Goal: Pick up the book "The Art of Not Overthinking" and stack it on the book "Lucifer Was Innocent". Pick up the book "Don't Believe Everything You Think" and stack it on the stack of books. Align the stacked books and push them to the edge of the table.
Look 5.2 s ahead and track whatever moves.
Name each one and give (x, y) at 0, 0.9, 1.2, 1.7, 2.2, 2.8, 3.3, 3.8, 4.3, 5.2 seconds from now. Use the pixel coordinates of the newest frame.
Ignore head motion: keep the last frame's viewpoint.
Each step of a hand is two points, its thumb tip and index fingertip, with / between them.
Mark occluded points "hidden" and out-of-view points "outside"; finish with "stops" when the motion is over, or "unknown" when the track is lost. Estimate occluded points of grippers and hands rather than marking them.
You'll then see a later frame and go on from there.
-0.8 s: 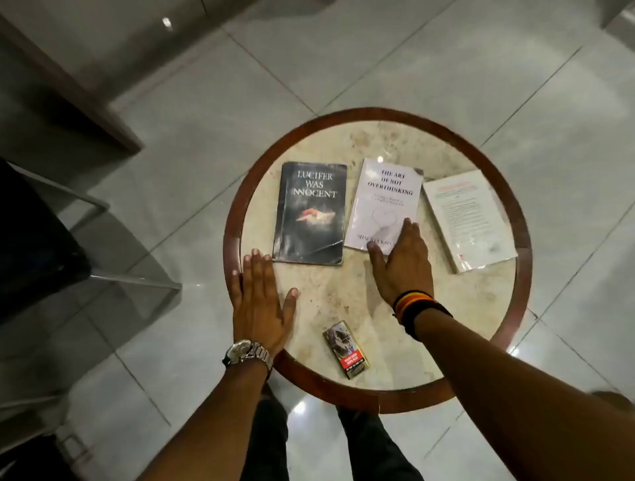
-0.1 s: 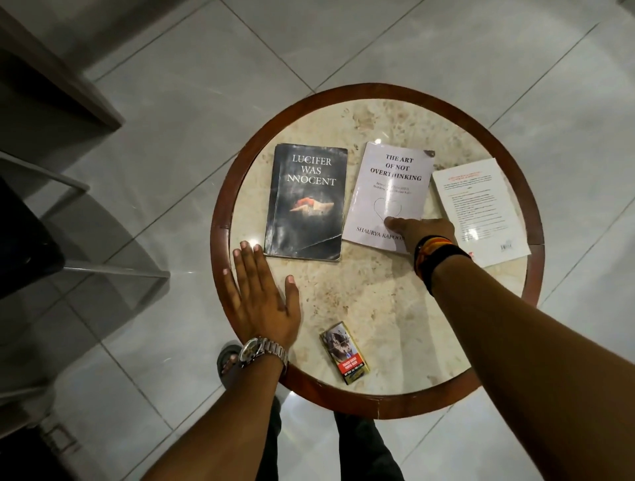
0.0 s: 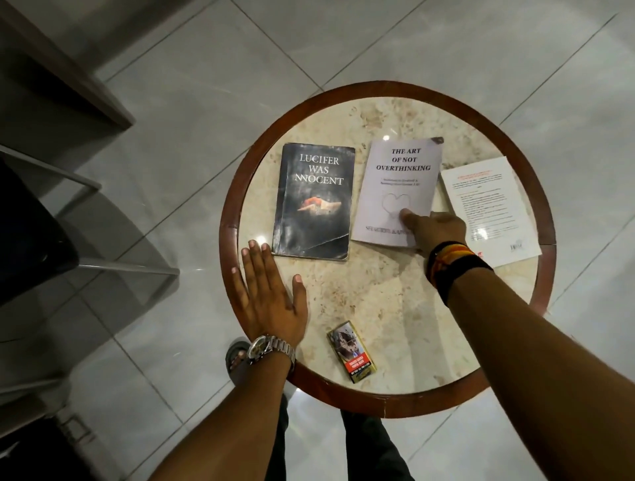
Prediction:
lavender book "The Art of Not Overthinking": (397, 192) (315, 198) (315, 198) (315, 198) (315, 198) (315, 198) (315, 198) hidden hidden (350, 157)
black book "Lucifer Was Innocent": (315, 201) (315, 201) (315, 201) (315, 201) (315, 201) (315, 201) (315, 201) (315, 201) (315, 203) (349, 142)
white book "Don't Believe Everything You Think": (491, 211) (491, 211) (489, 212) (467, 218) (476, 193) (446, 222) (419, 170) (317, 197) (317, 197) (351, 179)
left hand: (294, 275)/(258, 246) (289, 276)/(255, 246) (291, 278)/(256, 247) (292, 276)/(256, 245) (291, 276)/(258, 245) (291, 276)/(257, 245) (290, 276)/(257, 244) (293, 274)/(262, 246) (281, 199)/(273, 193) (319, 193)/(294, 163)
right hand: (401, 212)/(415, 220) (404, 227)/(399, 229) (479, 216)/(506, 207) (473, 225)/(497, 231) (468, 218)/(479, 204) (443, 237)/(483, 230) (429, 199)/(426, 194) (335, 218)/(360, 210) (328, 216)/(341, 206) (384, 189)/(385, 160)

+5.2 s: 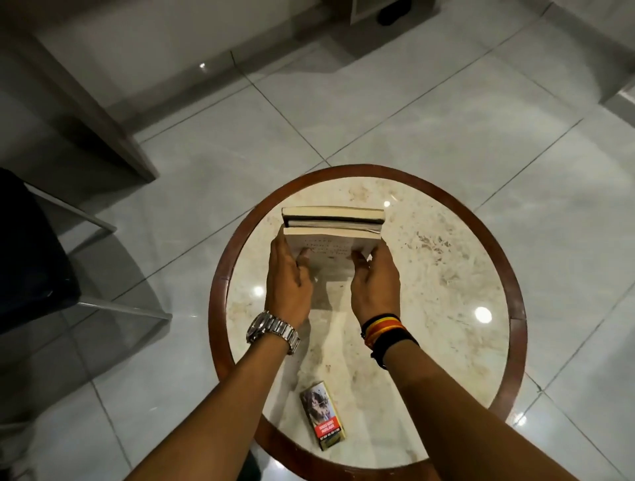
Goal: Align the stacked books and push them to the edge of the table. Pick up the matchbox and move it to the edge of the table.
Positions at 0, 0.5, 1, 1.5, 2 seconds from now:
black book "Lucifer Was Innocent": (333, 213) (395, 243) (431, 254) stops
white book "Don't Believe Everything You Think": (333, 244) (399, 250) (435, 258) (441, 257) (441, 257)
small matchbox with red label: (322, 416) (322, 416) (322, 416) (322, 416) (308, 348)
left hand: (305, 254)/(285, 226) (377, 240)/(373, 238) (417, 242)/(403, 244) (287, 303)/(270, 281) (260, 326)/(245, 288)
right hand: (361, 255)/(363, 230) (430, 239)/(421, 240) (464, 250)/(457, 254) (363, 363)/(379, 338) (288, 365)/(315, 345)

